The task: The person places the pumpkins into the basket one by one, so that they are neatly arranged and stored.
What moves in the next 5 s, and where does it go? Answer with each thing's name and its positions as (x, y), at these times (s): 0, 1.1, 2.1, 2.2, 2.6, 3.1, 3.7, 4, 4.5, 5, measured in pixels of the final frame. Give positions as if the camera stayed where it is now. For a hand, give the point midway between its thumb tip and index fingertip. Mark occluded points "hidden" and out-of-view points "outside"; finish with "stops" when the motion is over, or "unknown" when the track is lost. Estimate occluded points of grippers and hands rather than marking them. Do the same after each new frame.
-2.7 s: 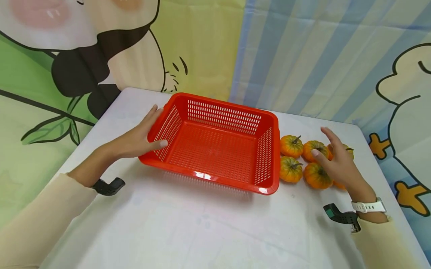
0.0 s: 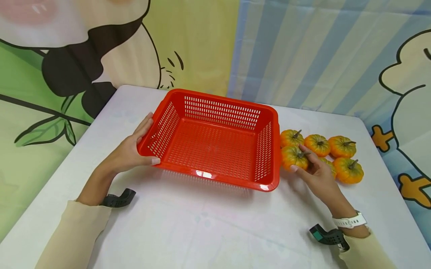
small orange pumpkin: (294, 158) (281, 124) (227, 98) (220, 99) (197, 104) (179, 119) (172, 145) (174, 152) stops
right hand: (294, 155) (284, 122) (225, 95) (218, 96) (193, 99) (173, 116) (168, 143) (168, 148) (170, 149) (173, 143)

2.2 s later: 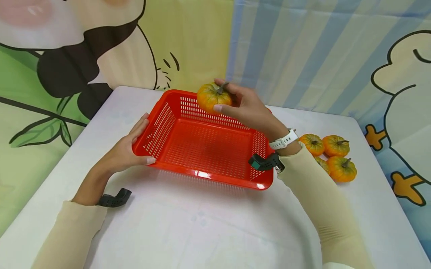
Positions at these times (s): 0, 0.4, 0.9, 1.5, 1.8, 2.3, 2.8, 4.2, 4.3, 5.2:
small orange pumpkin: (214, 99) (191, 104) (174, 119) (167, 145) (170, 152) stops
right hand: (212, 96) (188, 99) (168, 117) (163, 143) (164, 148) (166, 149) (169, 143) (225, 98) (231, 97) (292, 105)

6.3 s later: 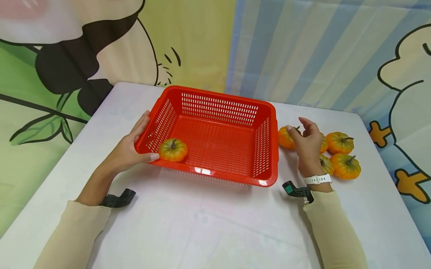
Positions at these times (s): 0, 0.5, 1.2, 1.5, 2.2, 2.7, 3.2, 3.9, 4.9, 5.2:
small orange pumpkin: (289, 137) (289, 136) (288, 137) (288, 136) (292, 128) (300, 120) (293, 112) (276, 111) (239, 109) (228, 107)
right hand: (294, 121) (290, 127) (288, 129) (288, 128) (295, 120) (304, 112) (295, 104) (274, 104) (235, 103) (223, 102)

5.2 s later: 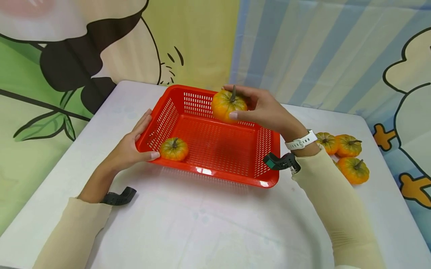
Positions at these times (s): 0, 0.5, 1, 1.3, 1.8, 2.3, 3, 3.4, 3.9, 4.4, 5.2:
small orange pumpkin: (229, 106) (216, 115) (204, 132) (201, 139) (200, 149) (200, 155) stops
right hand: (225, 101) (211, 114) (198, 130) (196, 136) (194, 149) (196, 153) (196, 149) (200, 144) (207, 134) (231, 125) (281, 131)

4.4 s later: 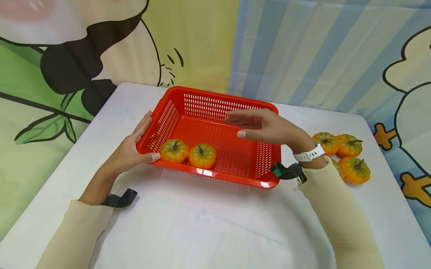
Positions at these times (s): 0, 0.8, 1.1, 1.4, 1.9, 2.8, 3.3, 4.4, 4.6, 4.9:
small orange pumpkin: (333, 169) (333, 169) (333, 169) (333, 169) (333, 169) (330, 169) (328, 173) (330, 170) (330, 168) (325, 163)
right hand: (232, 126) (282, 132) (305, 140) (326, 147) (352, 156) (339, 168) (331, 167) (333, 164) (333, 162) (329, 157)

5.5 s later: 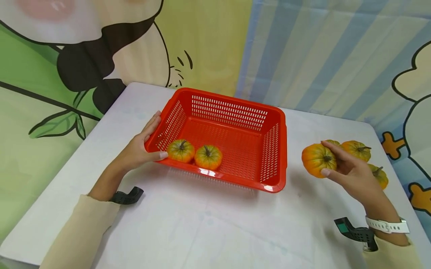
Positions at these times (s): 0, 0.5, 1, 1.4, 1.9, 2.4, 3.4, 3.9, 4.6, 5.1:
small orange pumpkin: (319, 161) (311, 155) (297, 148) (283, 144) (264, 143) (253, 140) (214, 124) (202, 121) (191, 127) (189, 130)
right hand: (320, 156) (311, 151) (297, 143) (284, 140) (264, 139) (251, 137) (209, 121) (197, 118) (185, 125) (184, 126)

